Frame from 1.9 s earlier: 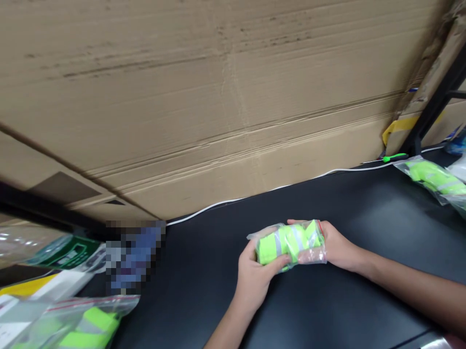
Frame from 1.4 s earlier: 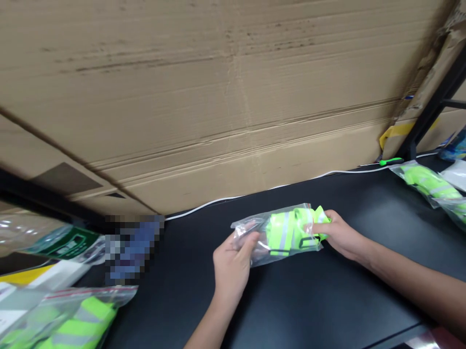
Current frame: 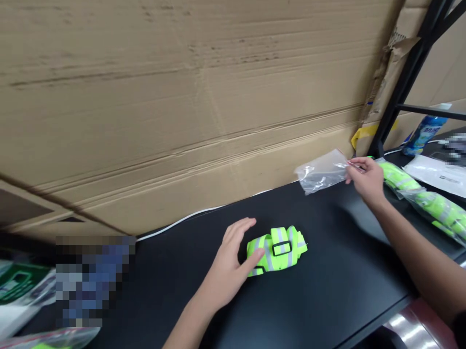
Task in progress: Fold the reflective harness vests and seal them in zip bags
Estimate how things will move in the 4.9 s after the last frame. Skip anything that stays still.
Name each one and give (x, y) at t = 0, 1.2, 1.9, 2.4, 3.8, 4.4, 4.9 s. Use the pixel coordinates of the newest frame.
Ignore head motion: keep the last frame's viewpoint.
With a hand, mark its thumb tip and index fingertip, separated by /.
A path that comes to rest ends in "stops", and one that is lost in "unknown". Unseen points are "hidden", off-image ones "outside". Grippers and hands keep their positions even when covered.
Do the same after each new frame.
neon green reflective harness vest: (277, 250) (277, 271) (281, 264) (277, 266) (268, 286) (277, 283) (273, 285)
clear plastic zip bag: (323, 172) (346, 177) stops
left hand: (261, 249)/(258, 223) (248, 231)/(251, 235) (279, 290)/(271, 255) (275, 293)/(264, 264) (266, 338)/(270, 325) (265, 325)/(266, 311) (274, 330)/(275, 287)
right hand: (343, 168)/(348, 165) (283, 267)/(270, 242) (290, 221)/(289, 215) (286, 279)/(278, 246) (305, 341)/(299, 310) (301, 326)/(295, 286) (292, 341)/(284, 287)

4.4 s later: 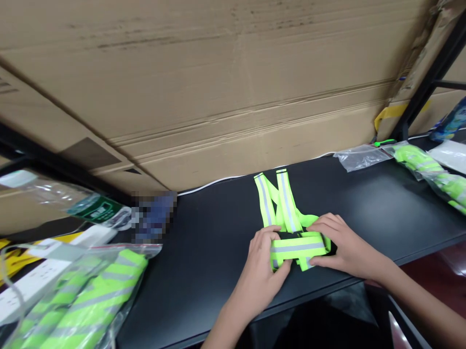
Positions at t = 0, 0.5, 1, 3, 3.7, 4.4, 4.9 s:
neon green reflective harness vest: (291, 231) (289, 230) (284, 225) (290, 237) (287, 237) (285, 233) (290, 236)
left hand: (281, 258)/(282, 247) (288, 261)/(291, 232) (271, 253)/(276, 228) (275, 280)/(266, 248) (279, 281)/(272, 251) (275, 286)/(272, 255) (280, 298)/(273, 255)
right hand: (310, 261)/(306, 235) (303, 266)/(298, 232) (302, 245)/(295, 233) (322, 237)/(320, 222) (318, 228)/(299, 215) (282, 294)/(270, 258) (298, 281)/(290, 261)

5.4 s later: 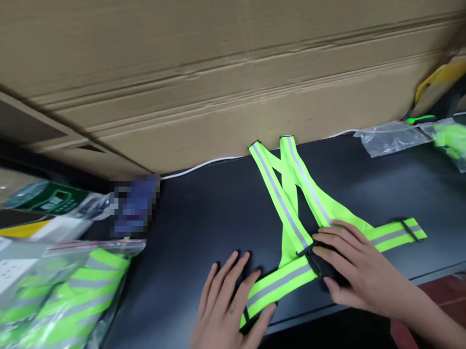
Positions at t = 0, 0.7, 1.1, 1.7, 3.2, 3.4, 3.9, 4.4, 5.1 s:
neon green reflective harness vest: (306, 228) (309, 227) (308, 227) (301, 221) (301, 222) (298, 219) (301, 221) (304, 223) (312, 223)
left hand: (265, 301)/(261, 271) (260, 310)/(269, 276) (249, 305)/(267, 281) (338, 302)/(328, 250) (304, 277)/(310, 255) (302, 275)/(309, 255) (310, 276)/(312, 255) (309, 278)/(312, 257) (331, 289)/(327, 251)
right hand: (328, 274)/(312, 255) (334, 268)/(321, 250) (336, 265)/(322, 250) (322, 296)/(316, 228) (334, 275)/(319, 257) (333, 273)/(319, 258) (334, 271)/(321, 259) (357, 272)/(344, 263) (374, 278)/(371, 239)

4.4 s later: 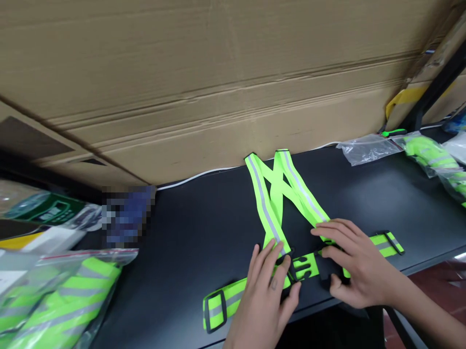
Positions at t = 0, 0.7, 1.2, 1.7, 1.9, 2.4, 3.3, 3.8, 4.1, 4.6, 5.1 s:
neon green reflective harness vest: (290, 228) (296, 227) (297, 225) (300, 226) (300, 227) (296, 225) (293, 232) (299, 243) (303, 243) (305, 243) (307, 247)
left hand: (294, 281)/(296, 260) (314, 290)/(309, 253) (315, 275)/(319, 264) (317, 278)/(320, 266) (319, 278)/(321, 263) (318, 284)/(313, 243) (294, 284)/(298, 262) (298, 286)/(299, 267) (298, 283)/(300, 264) (299, 281)/(301, 262) (302, 281)/(302, 261)
right hand: (337, 272)/(325, 263) (353, 277)/(348, 239) (384, 258)/(378, 239) (397, 252)/(385, 233) (393, 252)/(380, 224) (328, 285)/(312, 251) (327, 274)/(312, 260) (329, 278)/(320, 266) (326, 276)/(320, 266) (329, 273)/(323, 264) (330, 274)/(322, 264)

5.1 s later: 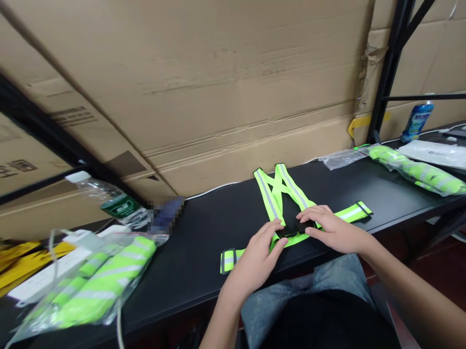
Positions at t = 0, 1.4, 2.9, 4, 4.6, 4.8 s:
left hand: (285, 237)/(287, 229) (294, 248)/(291, 228) (321, 255)/(312, 229) (315, 264)/(315, 235) (286, 255)/(282, 233) (250, 280)/(254, 256)
right hand: (305, 228)/(301, 227) (295, 242)/(291, 229) (351, 194)/(362, 191) (306, 220)/(301, 218) (297, 241)/(289, 234) (294, 247)/(288, 235)

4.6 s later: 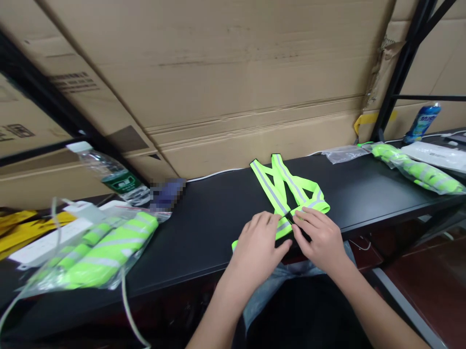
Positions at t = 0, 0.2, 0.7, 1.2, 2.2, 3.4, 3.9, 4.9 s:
neon green reflective harness vest: (287, 199) (288, 200) (292, 197) (292, 187) (285, 196) (283, 194) (282, 194) (295, 208)
left hand: (285, 238)/(282, 219) (250, 259)/(255, 237) (269, 200)/(258, 190) (325, 212)/(322, 196) (290, 236)/(296, 236) (315, 246)/(305, 214) (313, 248)/(306, 214) (291, 251)/(310, 240)
right hand: (298, 225)/(290, 218) (294, 231)/(290, 220) (291, 237)/(289, 220) (298, 236)/(291, 228) (317, 233)/(308, 217) unknown

